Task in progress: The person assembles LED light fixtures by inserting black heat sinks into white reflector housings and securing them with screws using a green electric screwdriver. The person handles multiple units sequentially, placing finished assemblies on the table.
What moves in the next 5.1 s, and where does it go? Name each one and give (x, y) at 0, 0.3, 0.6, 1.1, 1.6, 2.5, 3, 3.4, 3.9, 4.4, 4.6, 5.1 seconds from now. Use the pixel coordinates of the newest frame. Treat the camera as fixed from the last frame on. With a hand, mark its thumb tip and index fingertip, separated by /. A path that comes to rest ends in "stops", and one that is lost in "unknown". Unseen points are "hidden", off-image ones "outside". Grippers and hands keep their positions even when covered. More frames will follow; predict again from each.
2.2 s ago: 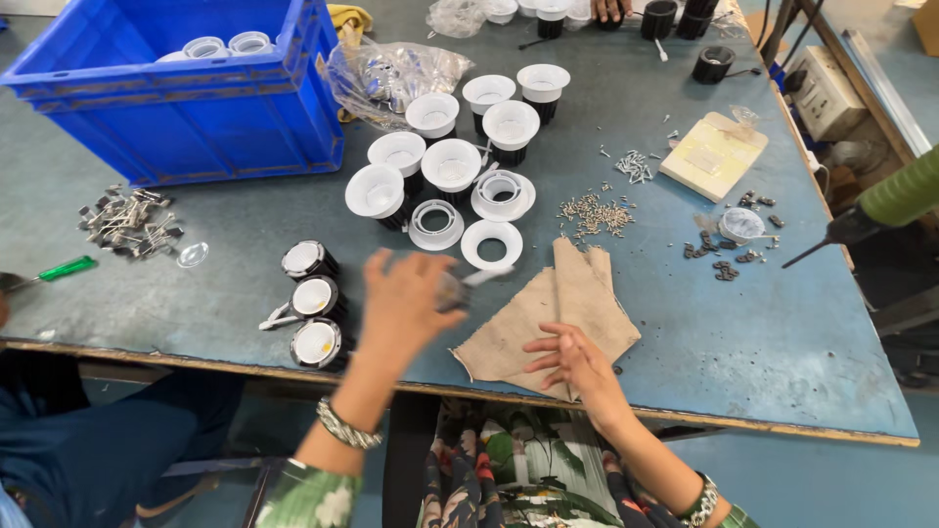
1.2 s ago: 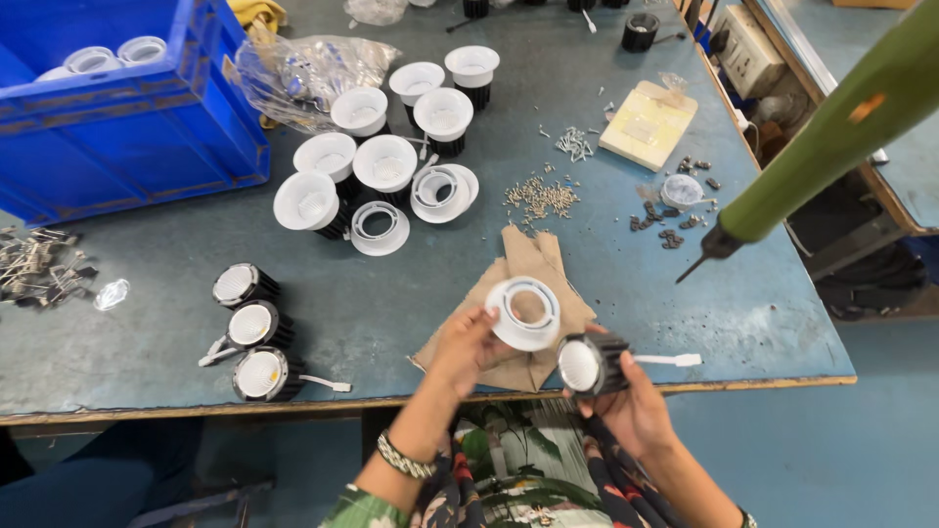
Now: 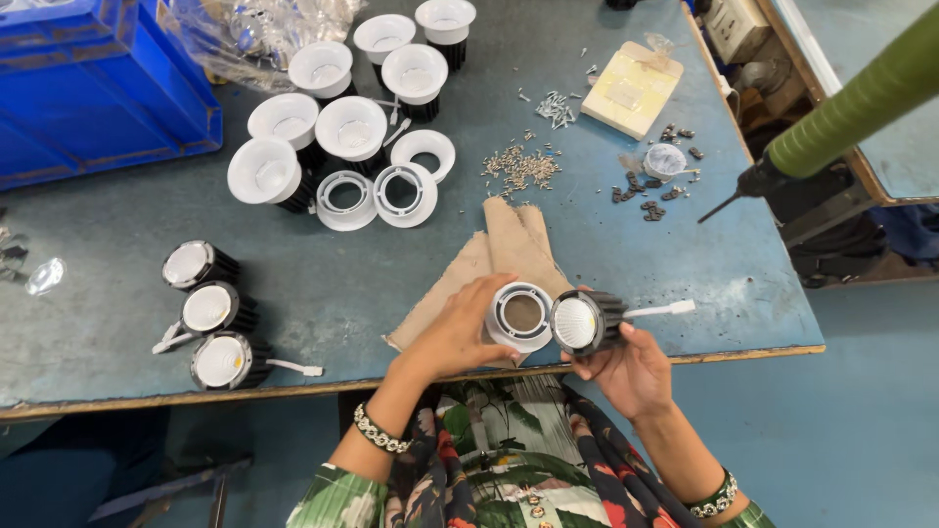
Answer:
black finned heat sink with white wire: (588, 321) (577, 307) (581, 289) (583, 294) (526, 306) (518, 308) (512, 307) (497, 310) (500, 313) (499, 315) (501, 316) (508, 309)
left hand: (517, 357)/(514, 275) (518, 356)/(505, 281) (534, 359)/(502, 292) (523, 345)/(502, 268) (516, 352)/(498, 286) (517, 351)/(499, 284) (513, 354)/(484, 261) (520, 342)/(502, 276) (522, 341)/(505, 281) (522, 342)/(506, 283) (524, 344)/(509, 279) (465, 216)/(464, 204)
right hand: (628, 325)/(584, 295) (581, 314)/(582, 279) (588, 293)/(586, 267) (595, 312)/(584, 286) (523, 328)/(543, 277) (522, 337)/(520, 280) (657, 288)/(668, 277) (510, 350)/(541, 274) (515, 349)/(542, 277) (515, 352)/(538, 287) (516, 352)/(536, 287) (531, 340)/(561, 288)

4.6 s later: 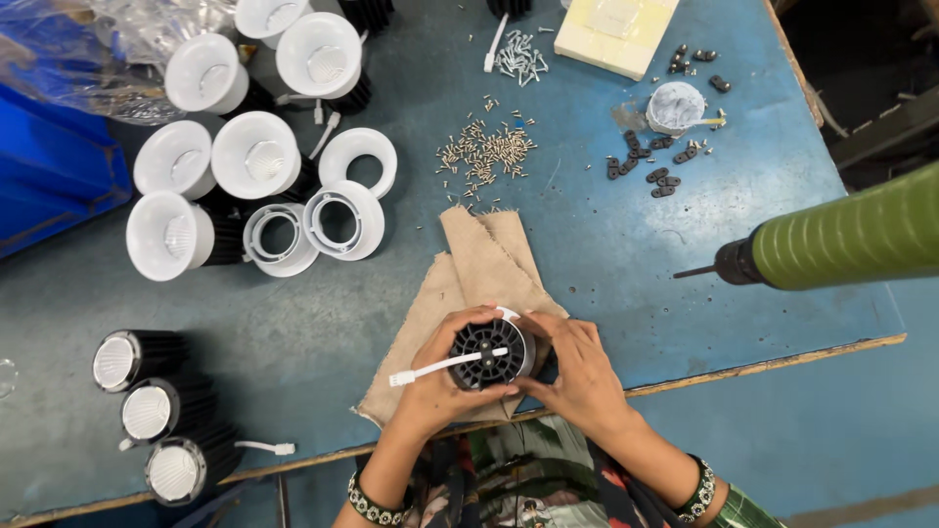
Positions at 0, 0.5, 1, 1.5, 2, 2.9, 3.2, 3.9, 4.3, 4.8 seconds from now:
green electric screwdriver: (844, 238) (844, 238) outside hidden hidden hidden hidden (815, 373) (692, 309) (516, 297)
small metal screw: hidden hidden hidden (494, 293) (501, 323) (516, 330) (487, 453) hidden hidden hidden
left hand: (518, 393)/(492, 314) (432, 234)/(429, 216) (465, 190)/(458, 184) (493, 296)/(467, 236) (500, 327)/(469, 269) (508, 332)/(493, 278) (506, 341)/(491, 276) (505, 390)/(509, 321) (509, 392)/(510, 321) (509, 394)/(495, 326)
right hand: (516, 385)/(530, 312) (526, 390)/(557, 327) outside unknown

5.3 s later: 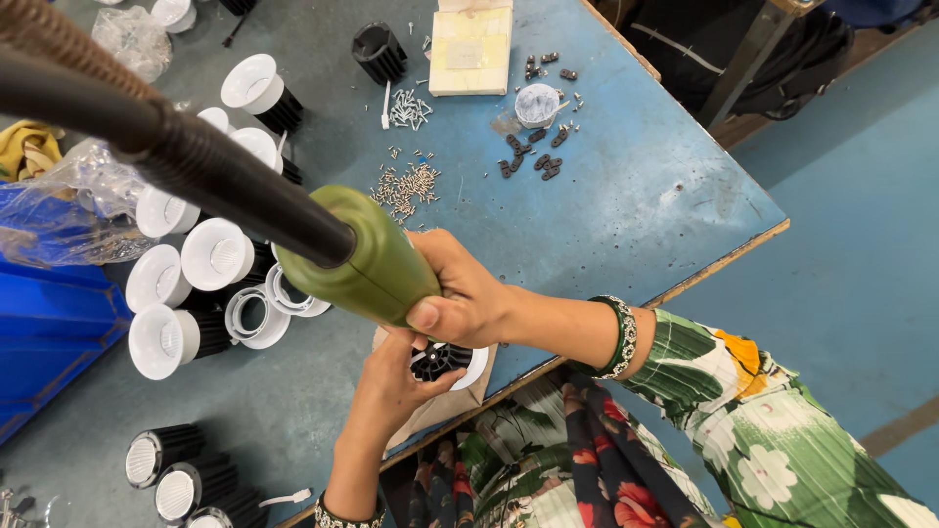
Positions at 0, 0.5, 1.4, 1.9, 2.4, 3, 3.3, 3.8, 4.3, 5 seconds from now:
black finned heat sink with white wire: (440, 359) (442, 360) (437, 350) (439, 344) (439, 344) (439, 344) (439, 344) (439, 344) (439, 344) (436, 335)
white reflector housing: (459, 365) (461, 365) (457, 355) (452, 352) stops
green electric screwdriver: (367, 261) (364, 262) (368, 231) (504, 85) (568, 106) (444, 217) (403, 216) (387, 223) (374, 226) (324, 250)
small metal screw: hidden hidden hidden hidden hidden (388, 305) (379, 309) (384, 312) (300, 401) hidden
left hand: (460, 375)/(425, 327) (462, 373)/(426, 325) (463, 377)/(436, 322) (358, 253)/(352, 243) (374, 210)/(370, 202) (368, 319)/(377, 301) (369, 321)/(378, 304) (373, 324)/(384, 309) (355, 357)/(337, 313) (451, 377)/(387, 311)
right hand: (422, 317)/(371, 291) (418, 317)/(368, 289) (429, 288)/(367, 271) (561, 119)/(478, 150) (621, 152)/(533, 156) (571, 255)/(399, 227) (520, 263)/(371, 236) (485, 263)/(362, 249) (449, 260)/(361, 250) (351, 257)/(346, 261)

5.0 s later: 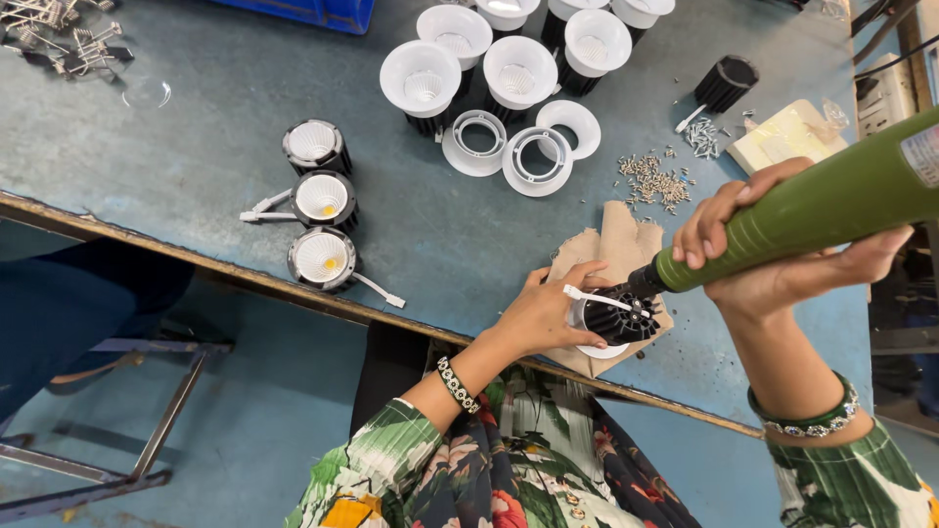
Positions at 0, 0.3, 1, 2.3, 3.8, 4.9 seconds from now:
black finned heat sink with white wire: (618, 314) (617, 313) (619, 312) (619, 312) (613, 222) (651, 313)
white reflector housing: (599, 331) (598, 331) (600, 332) (602, 332) (635, 246) (647, 330)
green electric screwdriver: (800, 213) (795, 196) (781, 197) (797, 187) outside (869, 258)
left hand: (603, 352)/(602, 263) (603, 349)/(603, 266) (605, 347)/(602, 275) (617, 351)/(613, 279) (579, 221)/(594, 222) (605, 352)/(616, 284)
right hand: (913, 253)/(748, 225) (895, 234)/(731, 217) (871, 237)/(721, 217) (878, 239)/(719, 219) outside/(868, 336) (930, 316)/(783, 255)

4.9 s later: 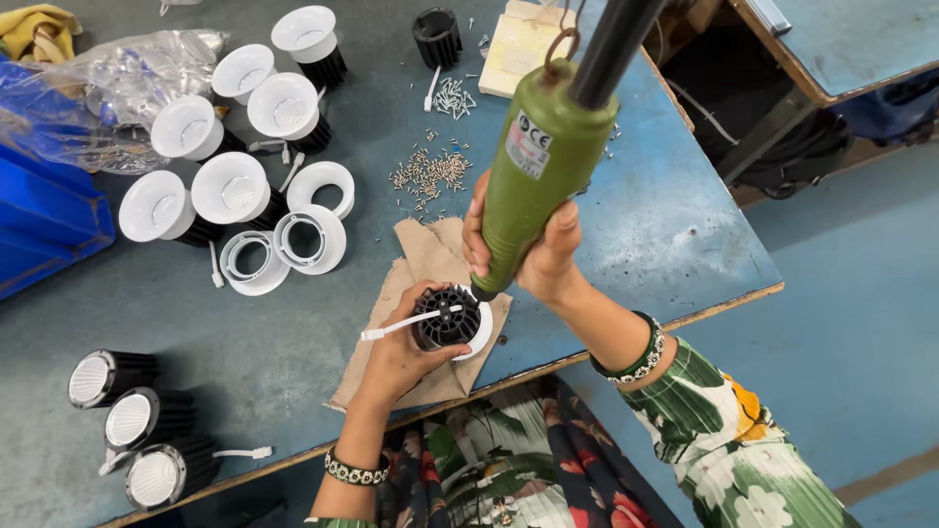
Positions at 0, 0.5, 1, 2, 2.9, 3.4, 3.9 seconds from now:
green electric screwdriver: (528, 176) (515, 172) (507, 182) (509, 181) (482, 187) (496, 164) (597, 67)
left hand: (471, 353)/(442, 287) (474, 351)/(443, 285) (473, 352)/(442, 285) (474, 351)/(443, 285) (475, 350)/(444, 283) (475, 350)/(444, 284) (345, 312)/(340, 241)
right hand: (584, 209)/(485, 208) (565, 218)/(468, 211) (562, 219)/(466, 212) (552, 231)/(463, 216) (527, 244)/(451, 233) (543, 216)/(457, 218) (689, 137)/(511, 136)

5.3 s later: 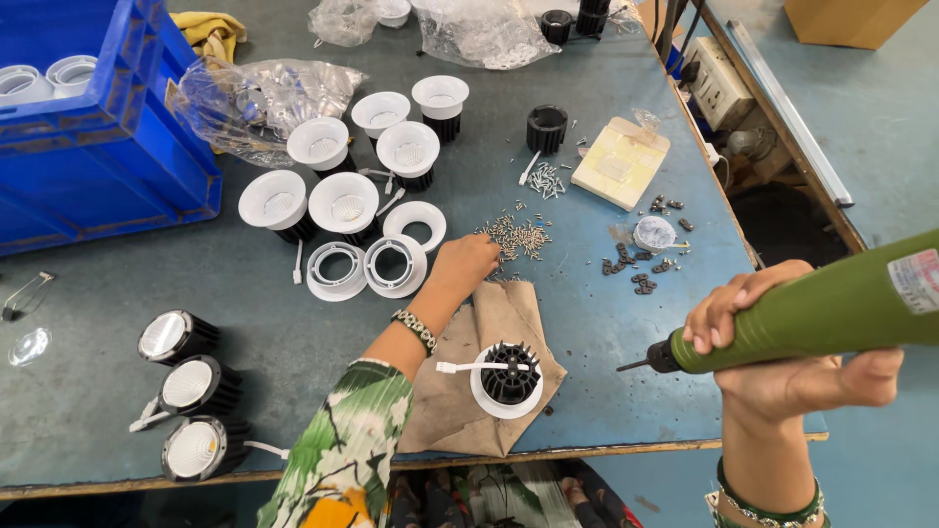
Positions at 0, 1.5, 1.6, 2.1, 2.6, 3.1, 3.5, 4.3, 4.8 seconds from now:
black finned heat sink with white wire: (509, 373) (509, 373) (509, 373) (509, 373) (509, 373) (509, 373) (509, 373) (508, 358) (515, 352)
green electric screwdriver: (807, 311) (753, 257) (734, 253) (699, 266) (694, 266) (571, 225) (544, 229) (549, 229) (536, 221)
small metal screw: hidden (519, 303) (513, 316) (492, 331) (489, 337) (448, 370) hidden hidden hidden
left hand: (495, 268)/(492, 262) (515, 303)/(512, 297) (504, 317)/(504, 312) (484, 335)/(486, 305) (481, 341)/(481, 312) (476, 345)/(467, 313) (471, 366)/(460, 330) (500, 393)/(472, 327) (525, 386)/(511, 321)
right hand: (908, 369)/(748, 320) (845, 325)/(693, 275) (827, 321)/(682, 265) (826, 341)/(653, 275) (828, 337)/(648, 281) (618, 257)/(532, 261) (585, 265)/(513, 266) (595, 255)/(524, 266) (579, 254)/(513, 266)

